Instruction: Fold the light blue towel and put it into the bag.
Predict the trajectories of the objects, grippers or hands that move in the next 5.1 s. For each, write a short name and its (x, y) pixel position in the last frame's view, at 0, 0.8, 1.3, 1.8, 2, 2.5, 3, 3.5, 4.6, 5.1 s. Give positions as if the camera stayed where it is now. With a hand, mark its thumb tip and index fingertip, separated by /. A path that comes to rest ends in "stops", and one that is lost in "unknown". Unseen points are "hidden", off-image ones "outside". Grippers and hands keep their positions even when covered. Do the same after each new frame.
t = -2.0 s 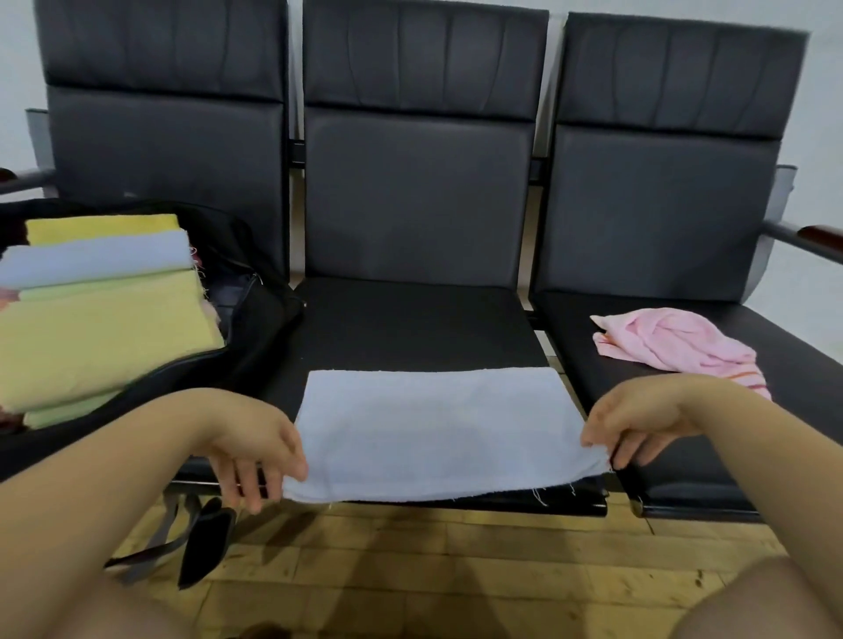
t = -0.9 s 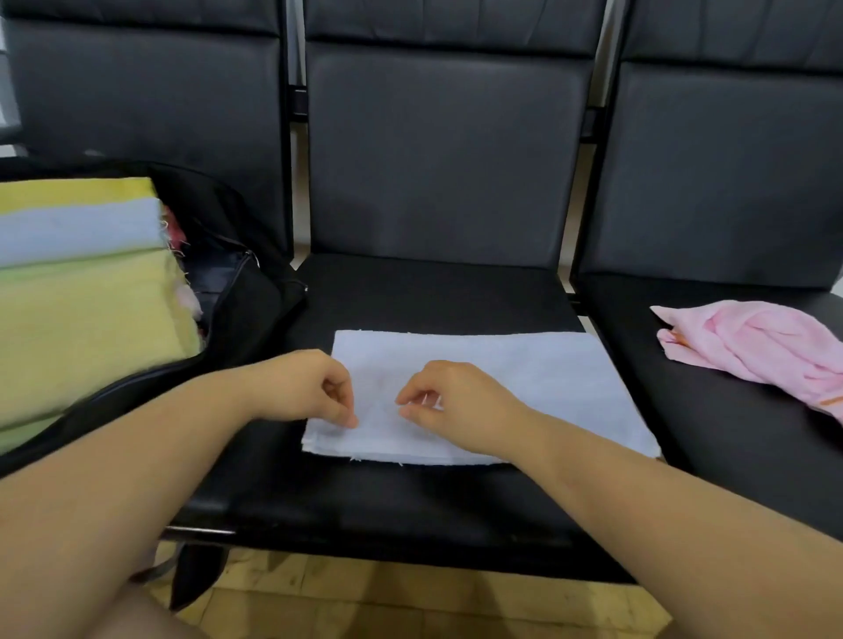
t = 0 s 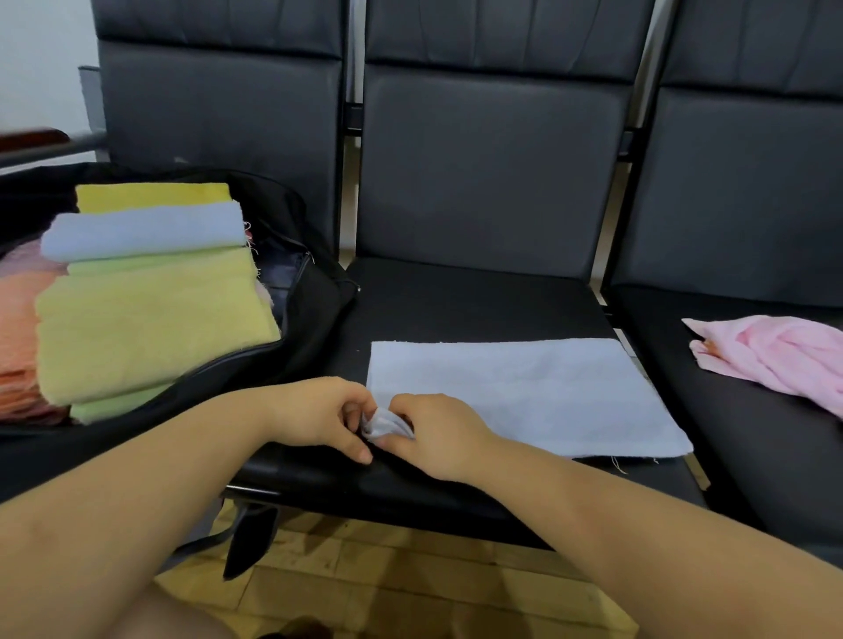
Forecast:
light blue towel: (527, 395) (560, 381) (568, 415) (567, 440) (564, 432) (573, 416) (560, 381) (554, 392) (303, 303) (116, 233)
left hand: (378, 457)/(376, 429) (492, 297)/(486, 304) (543, 331)/(523, 328) (490, 396)/(463, 392) (530, 484)/(527, 445) (545, 463)/(525, 427) (498, 328)/(490, 362) (517, 347)/(486, 365) (231, 215)/(230, 224) (34, 173)/outside
right hand: (367, 431)/(397, 430) (627, 368)/(620, 375) (663, 412)/(672, 426) (624, 397)/(618, 357) (587, 474)/(565, 433) (615, 485)/(597, 406) (617, 374)/(621, 376) (610, 364)/(583, 362) (333, 307)/(370, 305) (170, 197)/(223, 174)

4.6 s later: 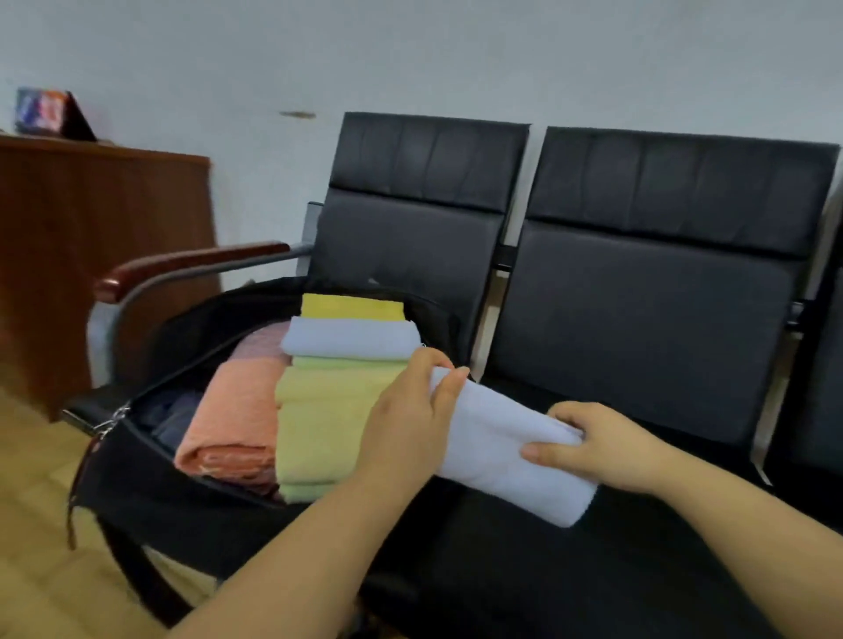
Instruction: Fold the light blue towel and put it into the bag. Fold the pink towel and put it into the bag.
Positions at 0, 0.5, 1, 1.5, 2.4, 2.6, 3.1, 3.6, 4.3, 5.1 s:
light blue towel: (503, 448) (349, 350) (346, 356) (335, 347) hidden hidden hidden hidden (368, 369) (368, 369)
pink striped towel: outside outside outside outside outside outside outside outside (665, 611) outside
left hand: (460, 364)/(455, 368) (307, 298)/(275, 311) (323, 323)/(292, 288) (422, 343)/(394, 320) outside outside outside outside (591, 548)/(557, 554) (738, 605)/(705, 613)
right hand: (516, 450)/(540, 451) (384, 322)/(418, 305) (367, 332)/(382, 310) (428, 384)/(446, 347) outside outside outside outside (683, 542)/(692, 523) outside

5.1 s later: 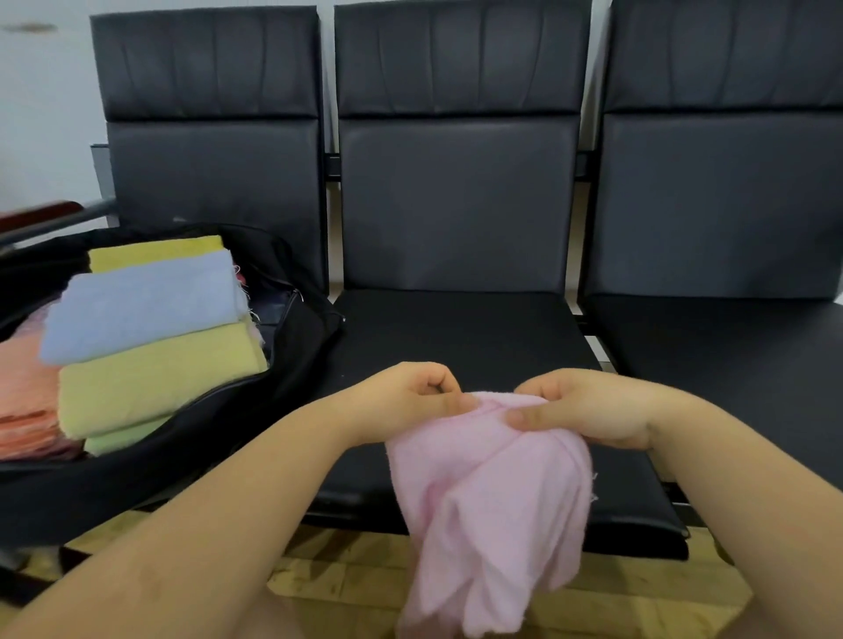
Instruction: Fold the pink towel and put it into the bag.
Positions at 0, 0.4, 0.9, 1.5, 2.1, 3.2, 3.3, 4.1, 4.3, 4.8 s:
pink striped towel: (490, 501) (520, 513) (490, 508) (500, 496) (503, 509) (488, 454) (483, 443) (466, 371) (472, 376) (477, 418)
left hand: (478, 396)/(462, 412) (435, 420)/(419, 420) (457, 421)/(461, 421) (506, 437)/(500, 439) (371, 443)/(372, 456) (431, 389)/(401, 354) (432, 381)/(399, 346) (416, 308)/(405, 325) (429, 322)/(409, 331) (396, 384)/(370, 362)
right hand: (498, 427)/(495, 430) (608, 481)/(581, 468) (548, 438)/(549, 432) (535, 347)/(522, 353) (670, 350)/(644, 368) (528, 397)/(557, 356) (524, 387)/(558, 344) (510, 313)/(526, 304) (510, 323)/(526, 304) (532, 398)/(559, 356)

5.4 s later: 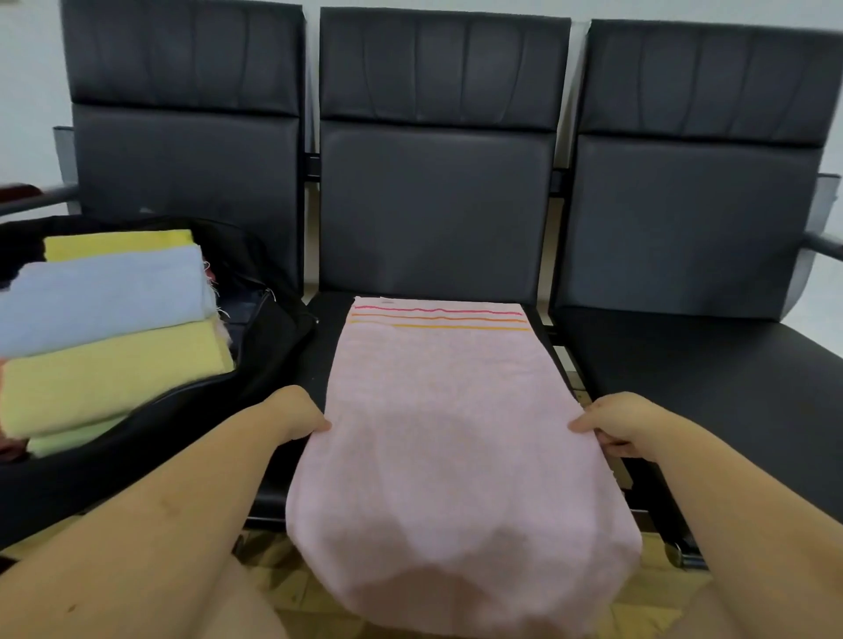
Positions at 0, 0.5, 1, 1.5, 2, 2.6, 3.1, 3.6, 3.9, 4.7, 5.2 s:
pink striped towel: (454, 455) (458, 451) (466, 477) (463, 487) (459, 432) (445, 401) (446, 397) (445, 399) (446, 398) (445, 413) (449, 405)
left hand: (326, 427)/(311, 434) (326, 418)/(340, 400) (307, 393)/(283, 398) (291, 334)/(291, 352) (326, 289)/(330, 289) (384, 398)/(362, 361) (326, 422)/(304, 430) (313, 413)/(304, 421) (312, 384)/(307, 400) (301, 472)/(278, 485) (312, 421)/(307, 420)
right hand: (574, 436)/(577, 428) (589, 442)/(569, 422) (619, 387)/(614, 401) (628, 345)/(635, 371) (586, 307)/(583, 310) (493, 408)/(515, 365) (573, 440)/(584, 438) (565, 434)/(584, 432) (581, 401)/(585, 410) (599, 488)/(608, 484) (603, 449)/(596, 442)

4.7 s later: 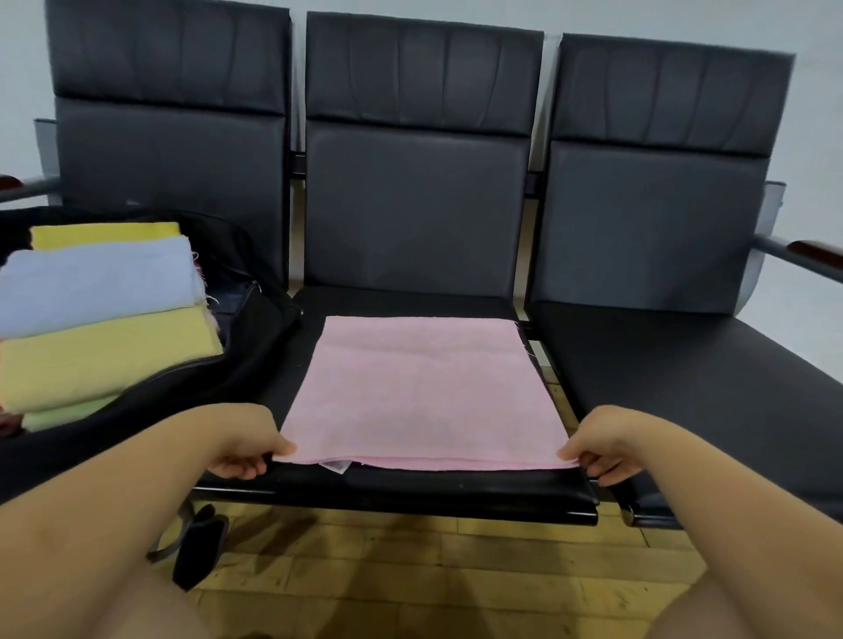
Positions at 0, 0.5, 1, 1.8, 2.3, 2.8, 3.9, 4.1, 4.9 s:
pink striped towel: (424, 393) (427, 383) (431, 306) (426, 393) (429, 386) (427, 401) (434, 393) (436, 398) (430, 406)
left hand: (288, 448)/(267, 459) (300, 399)/(295, 398) (183, 17)/(208, 46) (306, 277)/(303, 266) (305, 334)/(317, 331) (359, 387)/(359, 362) (318, 454)/(322, 423) (323, 435)/(321, 428) (375, 349)/(375, 348)
right hand: (563, 459)/(571, 455) (566, 422)/(561, 416) (700, 107)/(687, 96) (540, 287)/(535, 278) (558, 325)/(550, 333) (473, 394)/(479, 378) (329, 450)/(331, 419) (322, 463)/(331, 429) (471, 400)/(468, 404)

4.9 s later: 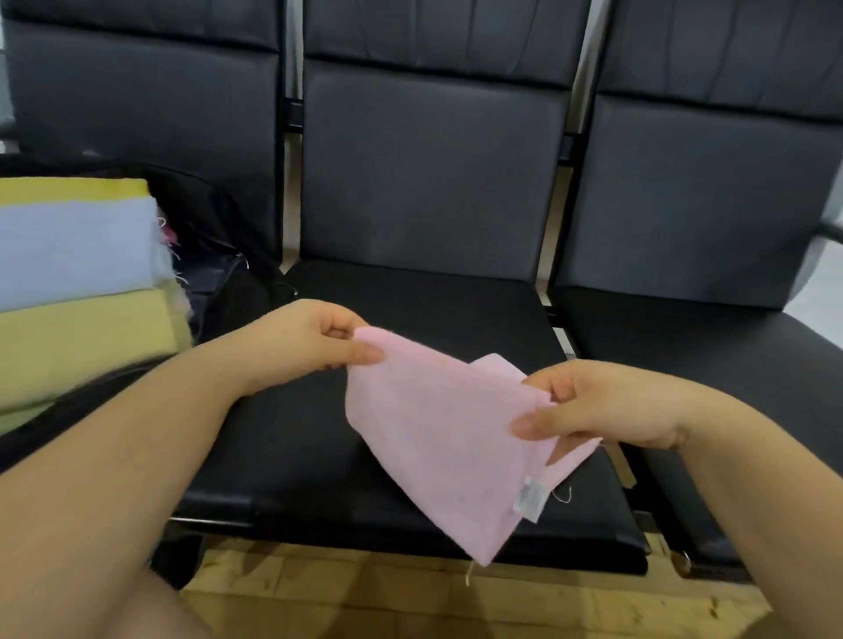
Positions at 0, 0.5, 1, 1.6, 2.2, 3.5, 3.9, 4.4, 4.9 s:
pink striped towel: (454, 435) (505, 423) (495, 435) (495, 428) (482, 397) (488, 437) (377, 411) (58, 302) (55, 286)
left hand: (385, 356)/(384, 354) (498, 327)/(492, 329) (447, 397)/(426, 359) (464, 471)/(445, 445) (436, 338)/(422, 368) (504, 380)/(471, 365) (357, 348)/(296, 332) outside outside
right hand: (510, 434)/(504, 435) (586, 413)/(587, 418) (571, 356)/(578, 339) (531, 499)/(524, 432) (533, 369)/(542, 372) (464, 436)/(472, 344) (366, 445)/(385, 396) (21, 308)/(66, 282) (15, 216)/(75, 222)

